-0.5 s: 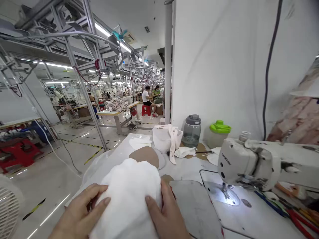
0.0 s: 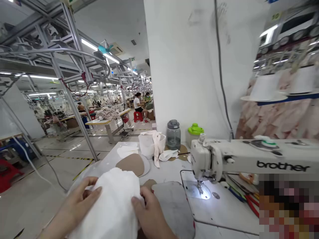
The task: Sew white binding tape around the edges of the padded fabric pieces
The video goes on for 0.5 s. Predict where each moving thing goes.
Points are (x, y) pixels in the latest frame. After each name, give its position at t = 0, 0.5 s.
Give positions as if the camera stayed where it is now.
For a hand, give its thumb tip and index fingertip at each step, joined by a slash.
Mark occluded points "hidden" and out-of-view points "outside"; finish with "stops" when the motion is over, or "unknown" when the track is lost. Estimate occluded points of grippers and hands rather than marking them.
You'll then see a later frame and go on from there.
left hand: (99, 185)/(99, 183) (99, 189)/(97, 176)
right hand: (136, 198)/(135, 199) (132, 197)/(132, 191)

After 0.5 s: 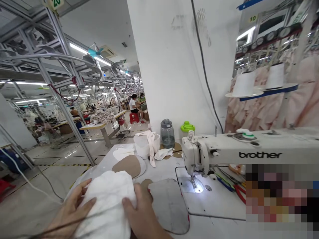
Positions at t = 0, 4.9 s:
right hand: (127, 200)/(127, 194) outside

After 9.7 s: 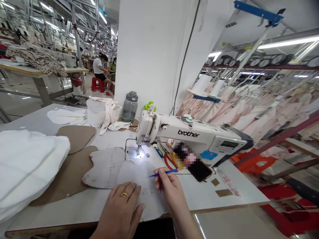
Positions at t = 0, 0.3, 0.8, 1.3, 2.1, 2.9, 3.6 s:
thin blue pen: (164, 173) (156, 175) (156, 175) (157, 174) (156, 176) (158, 173) (158, 173)
right hand: (156, 169)/(150, 178) (149, 172)/(147, 179) (152, 171)/(149, 178) (152, 171)/(150, 179) (151, 172)/(149, 180) (153, 170)/(152, 177) (154, 170)/(154, 178)

